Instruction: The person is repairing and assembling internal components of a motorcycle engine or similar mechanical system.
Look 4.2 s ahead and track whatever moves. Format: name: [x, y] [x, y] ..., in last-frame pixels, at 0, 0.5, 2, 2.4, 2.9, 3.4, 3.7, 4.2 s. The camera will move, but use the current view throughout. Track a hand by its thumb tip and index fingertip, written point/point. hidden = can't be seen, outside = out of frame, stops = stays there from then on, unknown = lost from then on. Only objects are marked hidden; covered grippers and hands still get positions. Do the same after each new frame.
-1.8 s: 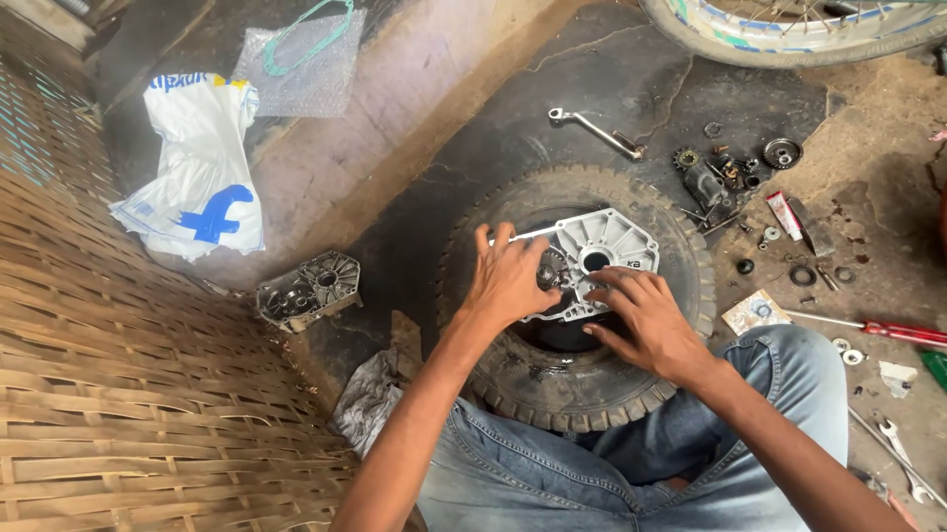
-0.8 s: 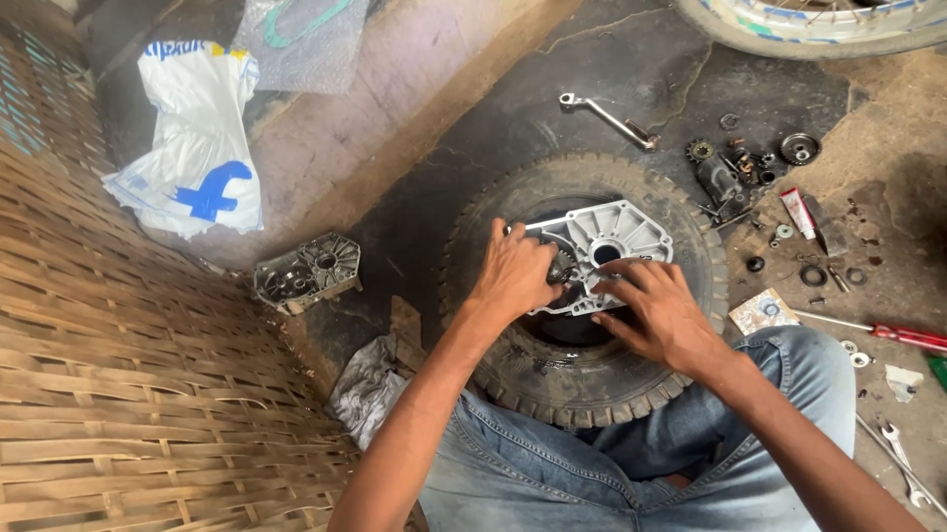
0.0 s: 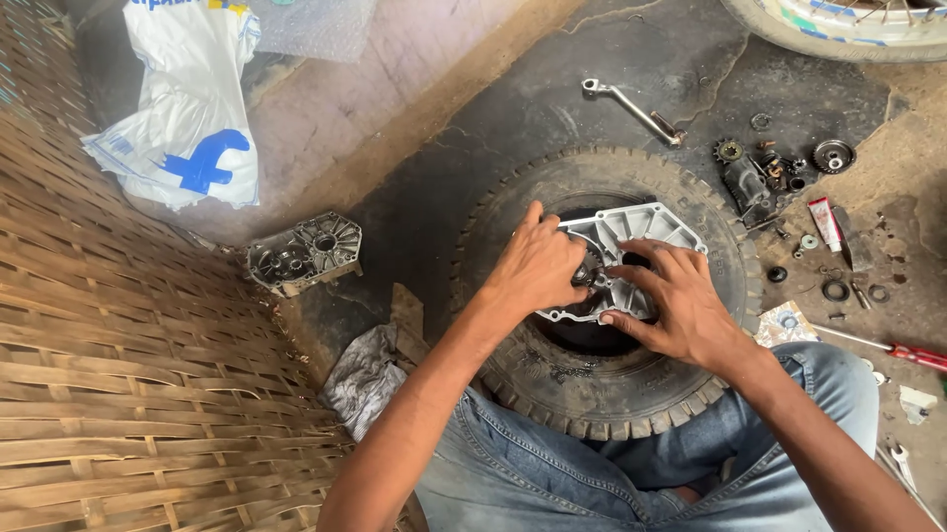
left hand: [582, 293]/[559, 261] [578, 292]/[557, 273] [567, 292]/[550, 270] [566, 288]/[546, 268] [555, 282]/[552, 252] [542, 286]/[539, 243] [546, 299]/[536, 230] [543, 292]/[533, 254]
right hand: [608, 320]/[611, 271] [607, 320]/[610, 270] [587, 298]/[535, 207] [576, 306]/[524, 214] [571, 301]/[531, 206] [571, 299]/[533, 209] [565, 294]/[544, 211] [558, 290]/[548, 210]

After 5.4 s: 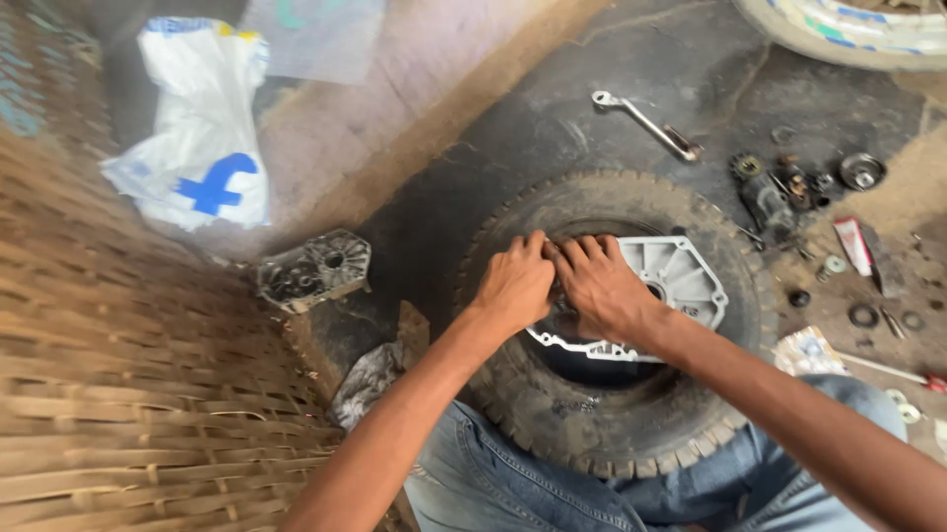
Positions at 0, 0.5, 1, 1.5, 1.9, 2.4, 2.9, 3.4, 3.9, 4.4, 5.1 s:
left hand: [541, 297]/[537, 271] [544, 308]/[537, 278] [558, 317]/[535, 278] [555, 319]/[536, 281] [556, 317]/[539, 280] [561, 316]/[546, 279] [561, 314]/[548, 279] [566, 318]/[543, 278] [570, 317]/[549, 275] [579, 317]/[551, 259] [578, 307]/[579, 253]
right hand: [575, 316]/[552, 236] [559, 316]/[550, 232] [570, 319]/[555, 231] [605, 275]/[598, 209] [581, 309]/[568, 256] [582, 310]/[597, 269] [595, 311]/[575, 258] [591, 317]/[573, 264] [581, 320]/[574, 267] [600, 296]/[586, 254] [618, 302]/[602, 262]

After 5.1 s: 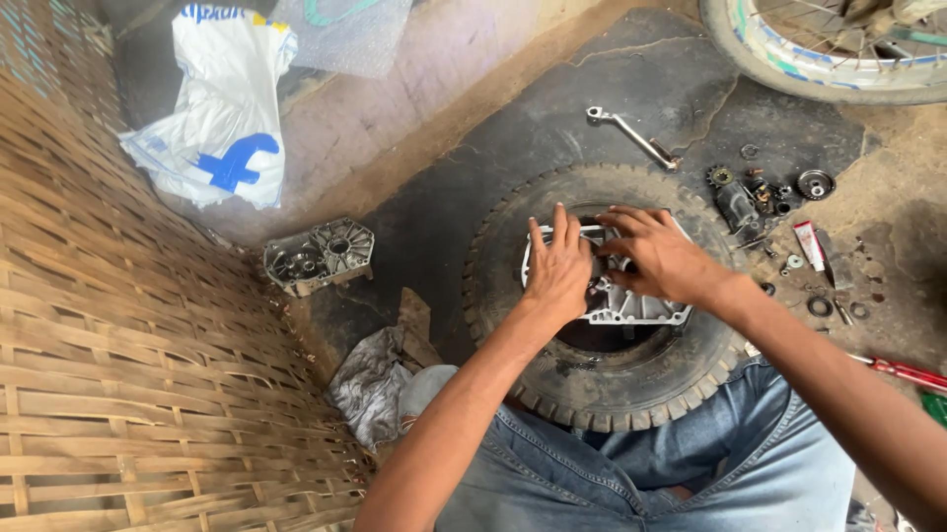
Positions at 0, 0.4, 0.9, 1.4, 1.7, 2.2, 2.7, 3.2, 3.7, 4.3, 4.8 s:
silver and black engine casing with gear: [613, 275] [620, 268] [621, 271] [620, 270] [620, 270] [621, 268] [617, 264] [617, 258] [624, 263] [633, 262] [631, 270]
left hand: [575, 293]/[575, 243] [576, 297]/[571, 249] [581, 292]/[568, 262] [579, 292]/[560, 268] [577, 292]/[561, 270] [575, 290]/[562, 269] [531, 244]/[540, 231] [531, 217]/[539, 198] [548, 260]/[539, 239] [557, 278]/[530, 221] [558, 302]/[517, 243]
right hand: [613, 281]/[598, 247] [596, 300]/[598, 244] [601, 299]/[596, 250] [597, 300]/[592, 251] [597, 298]/[593, 250] [592, 293]/[590, 250] [591, 295]/[555, 232] [585, 297]/[538, 255] [578, 284]/[541, 221] [568, 294]/[543, 229] [567, 298]/[546, 221]

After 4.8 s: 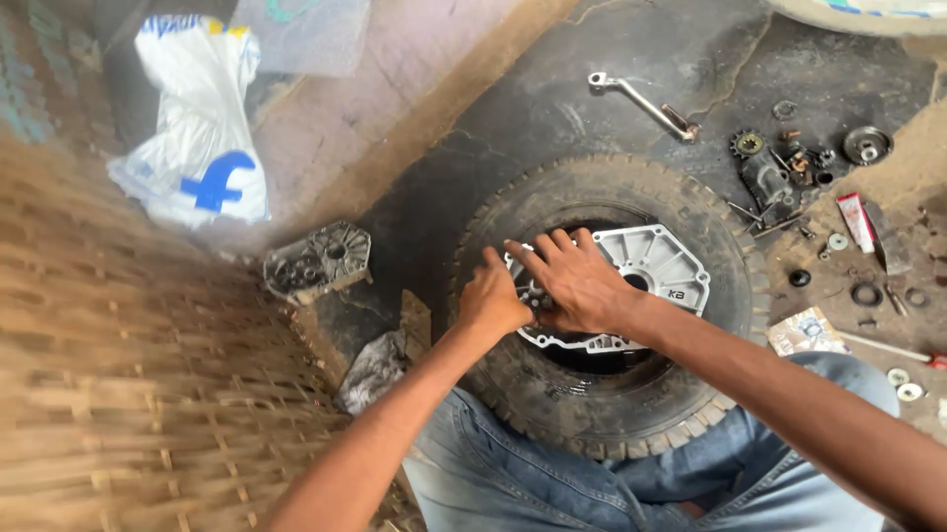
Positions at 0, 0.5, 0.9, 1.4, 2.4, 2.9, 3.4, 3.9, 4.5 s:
silver and black engine casing with gear: [611, 290] [599, 320] [599, 317] [605, 320] [613, 327] [610, 329] [613, 334] [611, 337] [617, 325]
left hand: [534, 321]/[491, 257] [511, 342]/[471, 256] [508, 324]/[485, 239] [531, 337]/[498, 263] [527, 331]/[514, 281] [529, 331]/[514, 283] [529, 337]/[514, 287] [523, 328]/[516, 287] [539, 324]/[520, 272]
right hand: [536, 324]/[509, 243] [525, 353]/[497, 268] [532, 354]/[514, 259] [534, 346]/[522, 259] [539, 351]/[542, 273] [539, 349]/[542, 271] [536, 355]/[547, 269] [535, 348]/[542, 264] [545, 340]/[538, 260]

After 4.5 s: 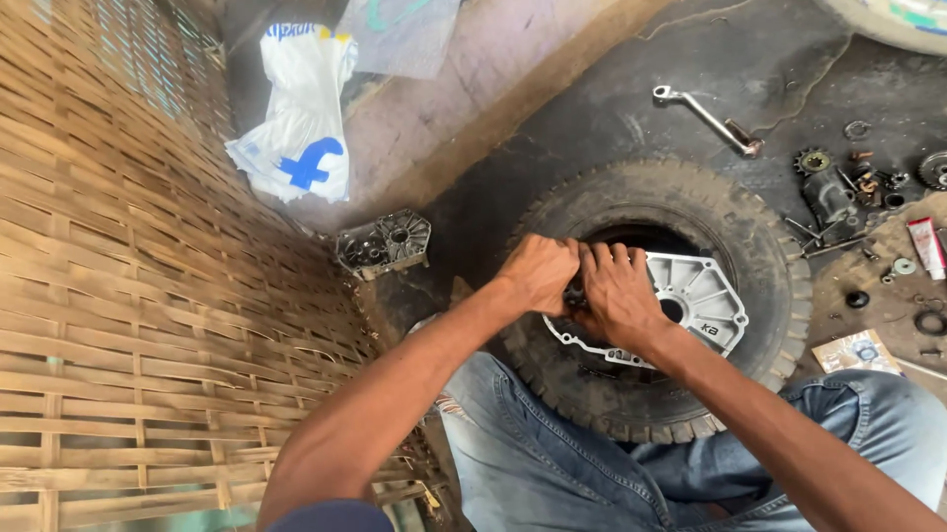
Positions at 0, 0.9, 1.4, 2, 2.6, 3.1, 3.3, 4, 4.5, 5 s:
silver and black engine casing with gear: [648, 309] [660, 305] [667, 312] [669, 314] [661, 317] [655, 317] [649, 325] [642, 341] [638, 340] [656, 347]
left hand: [572, 303]/[560, 252] [567, 293]/[572, 266] [568, 297]/[573, 270] [573, 305]/[574, 276] [571, 310]/[573, 270] [571, 300]/[569, 289] [571, 305]/[571, 281] [572, 308]/[561, 273] stops
right hand: [576, 316]/[578, 238] [597, 318]/[587, 243] [599, 325]/[593, 249] [590, 327]/[592, 255] [599, 330]/[594, 264] [583, 324]/[577, 252] [592, 329]/[585, 255] [612, 315]/[610, 252] [607, 318]/[601, 264] [626, 320]/[620, 272]

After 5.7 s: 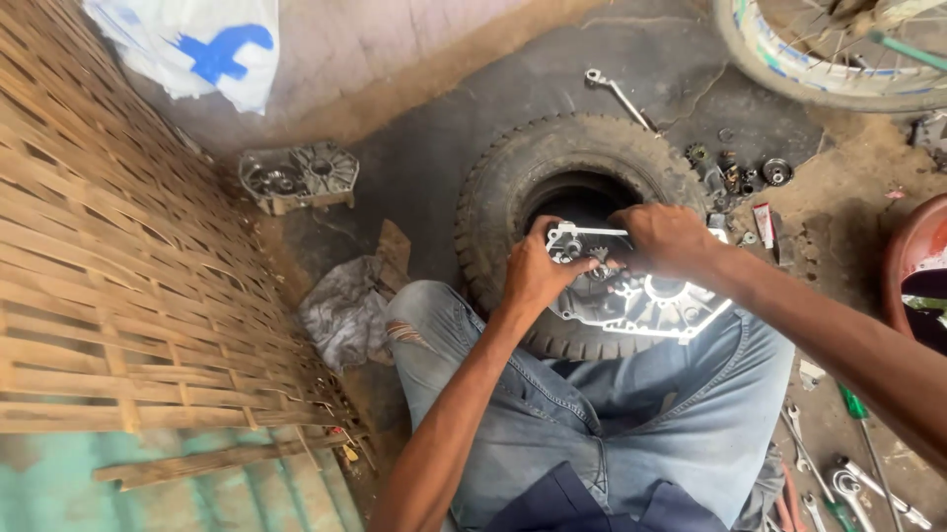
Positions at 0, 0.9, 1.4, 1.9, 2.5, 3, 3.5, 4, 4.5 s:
silver and black engine casing with gear: [638, 282] hidden hidden [645, 256] [670, 270] [670, 282] [646, 298] [624, 311] [634, 297]

